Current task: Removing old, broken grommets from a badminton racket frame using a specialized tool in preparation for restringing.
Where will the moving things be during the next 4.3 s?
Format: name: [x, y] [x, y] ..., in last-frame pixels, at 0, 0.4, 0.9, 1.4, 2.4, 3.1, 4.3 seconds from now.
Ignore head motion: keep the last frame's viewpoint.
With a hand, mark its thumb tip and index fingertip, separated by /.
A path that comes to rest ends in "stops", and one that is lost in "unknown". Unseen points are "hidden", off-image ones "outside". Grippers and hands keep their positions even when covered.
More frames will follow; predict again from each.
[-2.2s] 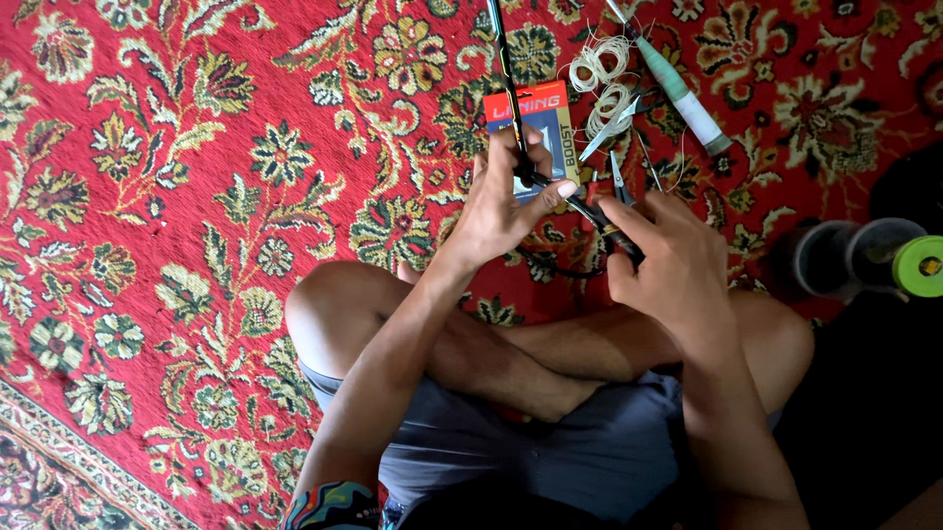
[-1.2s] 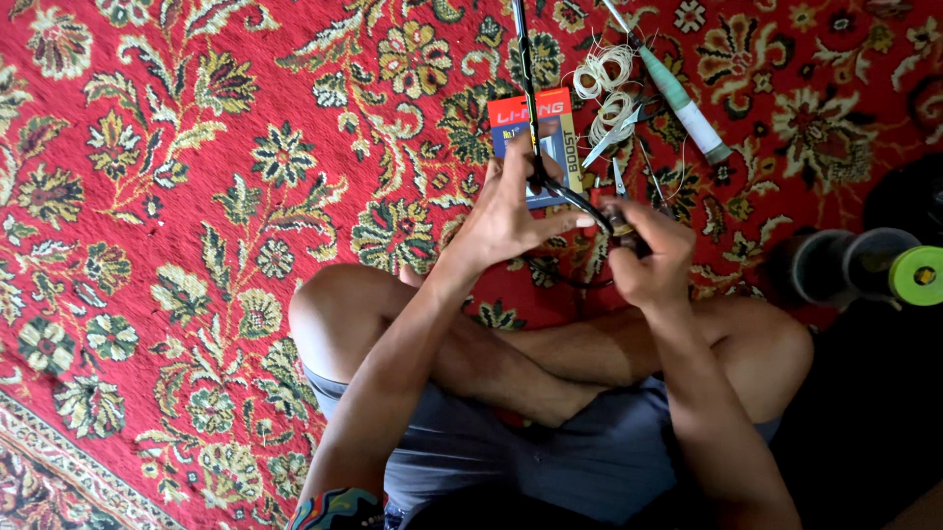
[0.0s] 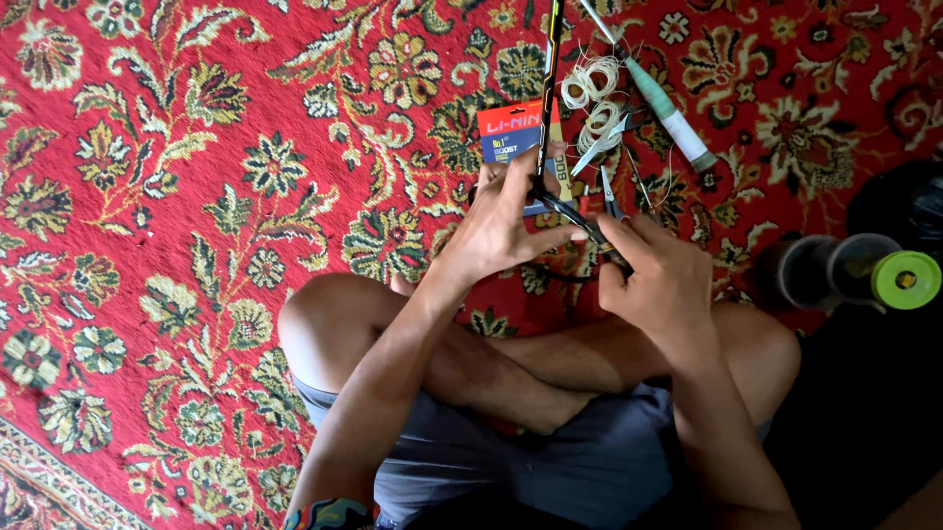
black badminton racket with orange grip: [539, 185] [539, 186] [543, 183] [544, 186] [548, 190] [560, 196] [550, 191]
left hand: [580, 235]/[558, 138] [582, 238]/[559, 142] [581, 236]/[564, 142] [587, 239]/[565, 142] [587, 239]/[569, 145] [593, 249]/[581, 162] [591, 242]/[575, 147]

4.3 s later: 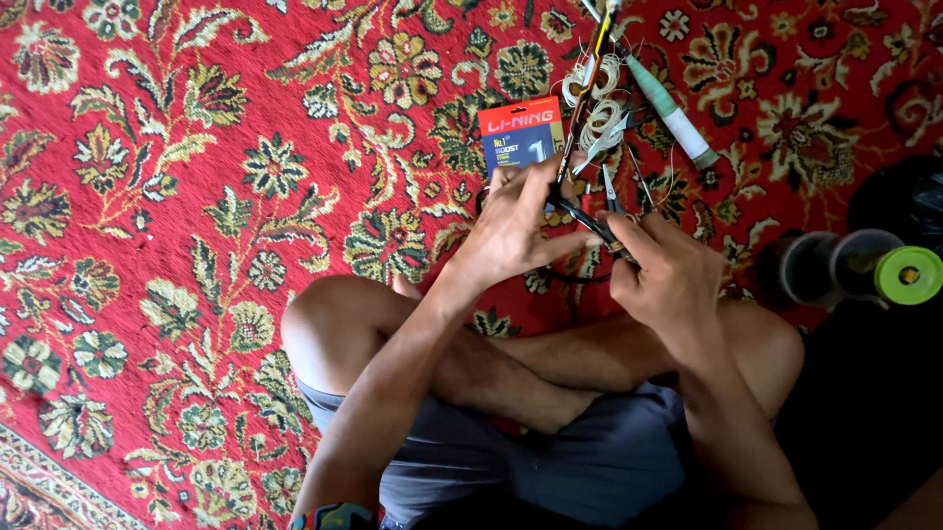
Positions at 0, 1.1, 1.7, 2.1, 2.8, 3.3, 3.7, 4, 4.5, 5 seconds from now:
black badminton racket with orange grip: [556, 191] [558, 191] [562, 191] [565, 194] [560, 194] [512, 178] [495, 162] [481, 154] [484, 162] [492, 163]
grommet tool with black and yellow handle: [620, 250] [623, 246] [621, 244] [621, 246] [622, 240] [662, 211] [656, 217] [676, 221] [673, 229] [632, 250]
left hand: [596, 242]/[581, 147] [597, 238]/[582, 148] [600, 237]/[585, 145] [603, 241]/[592, 147] [602, 244]/[583, 150] [536, 189]/[522, 177] [510, 166]/[498, 143] [512, 152]/[481, 123] [553, 177]/[484, 131] [556, 182]/[483, 128]
right hand: [636, 259]/[600, 220] [633, 255]/[594, 203] [631, 259]/[595, 205] [627, 251]/[597, 205] [622, 252]/[599, 205] [633, 223]/[637, 179] [623, 226]/[629, 200] [639, 226]/[648, 201] [648, 235]/[666, 201] [638, 258]/[613, 215]

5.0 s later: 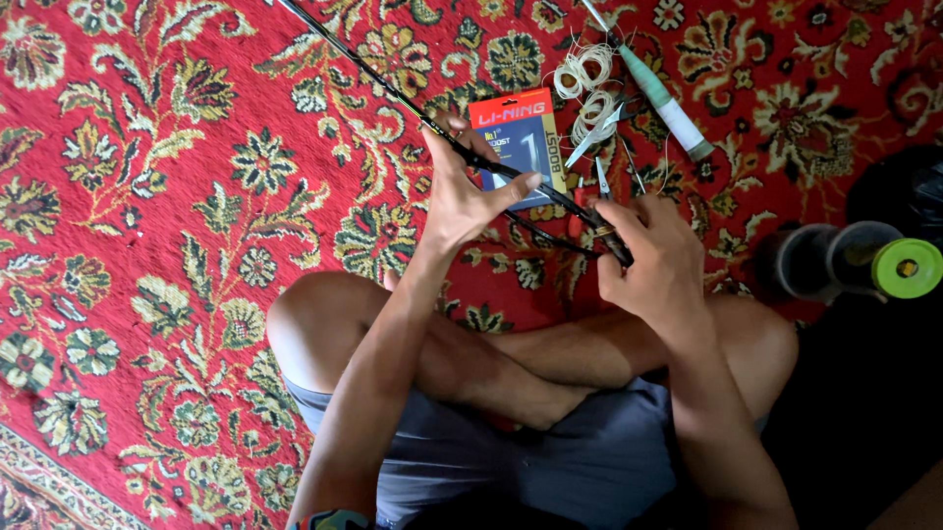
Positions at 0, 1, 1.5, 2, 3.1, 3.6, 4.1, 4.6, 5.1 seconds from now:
grommet tool with black and yellow handle: [614, 243] [604, 239] [618, 215] [609, 238] [602, 231] [602, 226] [601, 234] [597, 235] [594, 231]
left hand: [536, 174]/[462, 120] [540, 178]/[471, 128] [540, 174]/[469, 118] [544, 176]/[475, 117] [545, 177]/[480, 122] [542, 182]/[473, 120] stops
right hand: [622, 252]/[594, 208] [608, 245]/[585, 206] [623, 223]/[601, 173] [618, 251]/[581, 199] [607, 230]/[580, 198] [602, 235]/[582, 198] [612, 250]/[580, 203] [611, 250]/[573, 199] [597, 234]/[574, 203]

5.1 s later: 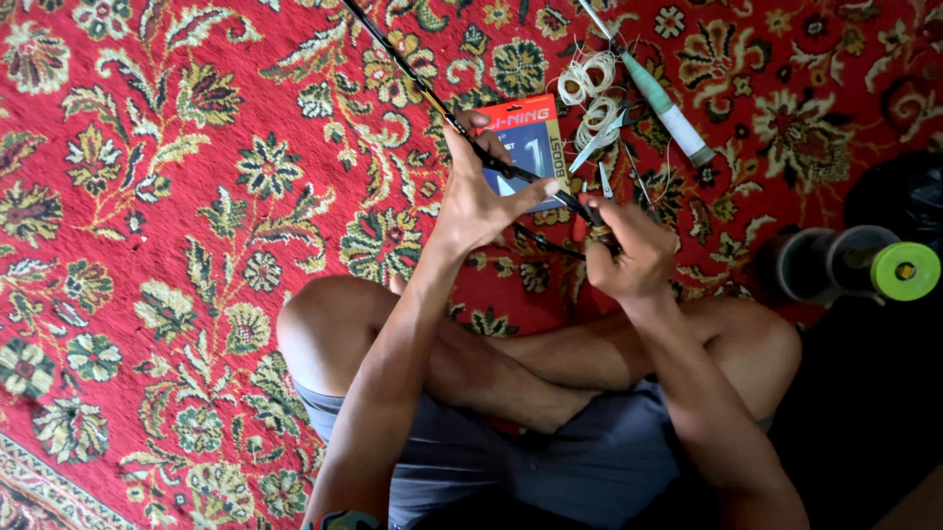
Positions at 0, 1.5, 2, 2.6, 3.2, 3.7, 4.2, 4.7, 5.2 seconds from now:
black badminton racket with orange grip: [488, 160] [493, 157] [496, 159] [501, 158] [497, 158] [506, 165] stops
grommet tool with black and yellow handle: [604, 236] [603, 239] [609, 234] [611, 234] [605, 230] [639, 220] [615, 232] [607, 231] [615, 219]
left hand: [557, 183]/[491, 120] [564, 191]/[502, 118] [556, 189]/[501, 114] [560, 191]/[508, 121] [559, 187]/[504, 113] [557, 195]/[511, 110] [562, 197]/[518, 114] [561, 189]/[514, 109] [555, 190]/[510, 98]
right hand: [607, 238]/[586, 208] [614, 238]/[581, 204] [623, 244]/[588, 201] [621, 242]/[590, 206] [606, 235]/[583, 200] [640, 238]/[639, 188] [631, 245]/[593, 192] [621, 242]/[587, 195] [616, 235]/[594, 193]

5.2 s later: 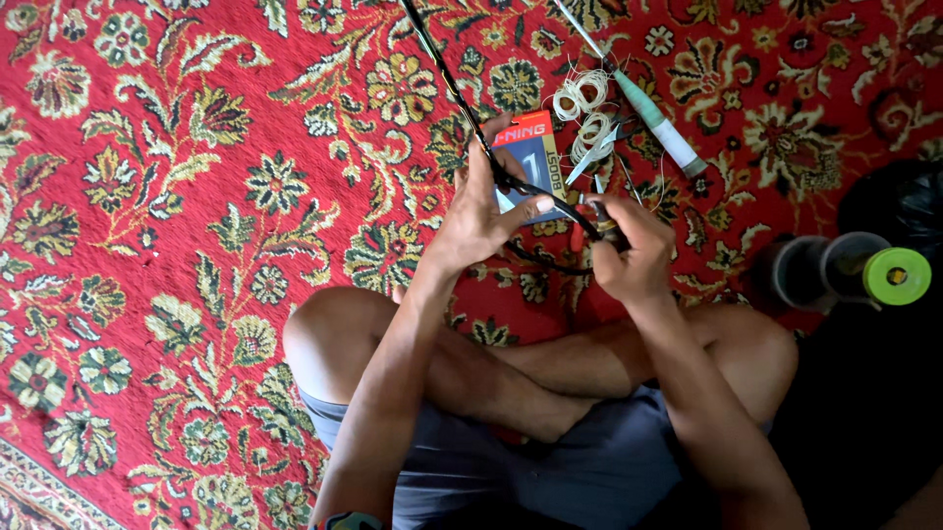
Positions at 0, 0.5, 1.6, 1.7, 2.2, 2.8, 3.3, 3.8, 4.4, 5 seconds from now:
black badminton racket with orange grip: [501, 178] [515, 179] [525, 182] [525, 184] [515, 198] [517, 221] [520, 217] [519, 212] [518, 210] [529, 214]
grommet tool with black and yellow handle: [609, 230] [612, 240] [611, 240] [614, 242] [630, 232] [618, 264] [608, 268] [603, 262] [621, 250] [608, 264]
left hand: [550, 203]/[505, 117] [558, 211]/[526, 124] [564, 211]/[535, 124] [565, 213]/[537, 128] [558, 228]/[531, 138] [551, 252]/[527, 160] [567, 254]/[543, 163] [564, 243]/[538, 155] [559, 244]/[538, 158] [567, 246]/[551, 159]
right hand: [610, 245]/[588, 205] [624, 253]/[597, 209] [622, 237]/[593, 214] [619, 238]/[592, 214] [624, 246]/[608, 215] [619, 282]/[595, 240] [622, 281]/[584, 237] [611, 275]/[574, 228] [626, 252]/[594, 209] [618, 269]/[576, 226]

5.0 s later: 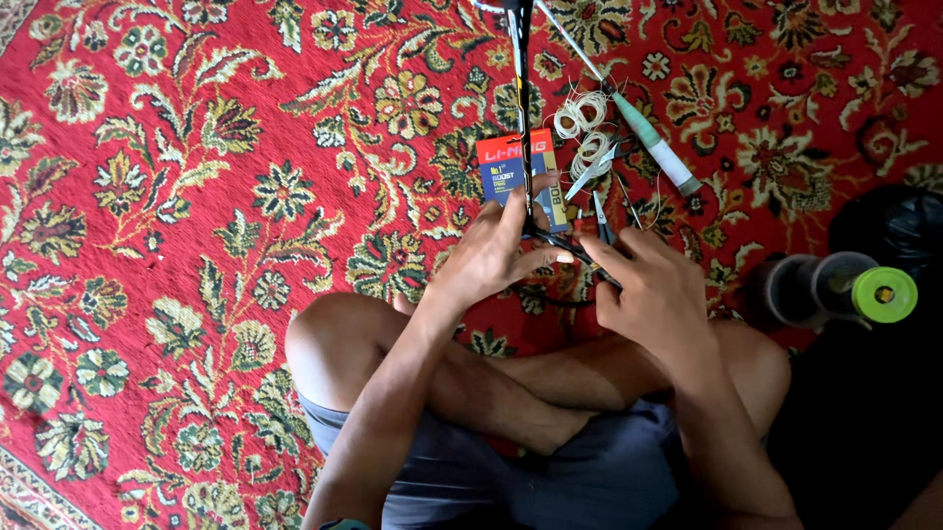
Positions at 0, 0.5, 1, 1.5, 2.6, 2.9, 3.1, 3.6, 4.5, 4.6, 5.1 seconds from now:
black badminton racket with orange grip: [530, 225] [530, 223] [531, 225] [543, 228] [530, 222] [538, 224] [538, 225] [540, 224] [487, 183] stops
grommet tool with black and yellow handle: [606, 275] [604, 271] [608, 263] [606, 271] [608, 260] [605, 267] [603, 267] [606, 269] [659, 238] [658, 246] [603, 250]
left hand: [566, 257]/[553, 173] [566, 253]/[550, 168] [573, 256]/[557, 162] [574, 259]/[564, 176] [571, 254]/[555, 168] [573, 255]/[560, 167] [572, 254]/[560, 175] [576, 256]/[565, 174] [518, 192]/[486, 135] [512, 188]/[480, 137] [514, 193]/[488, 151]
right hand: [615, 280]/[575, 238] [606, 271]/[577, 233] [620, 273]/[584, 229] [621, 284]/[577, 238] [610, 272]/[584, 230] [617, 275]/[578, 231] [614, 279]/[571, 233] [611, 277]/[587, 240] [652, 233]/[653, 199] [636, 243]/[652, 220] [589, 273]/[582, 235]

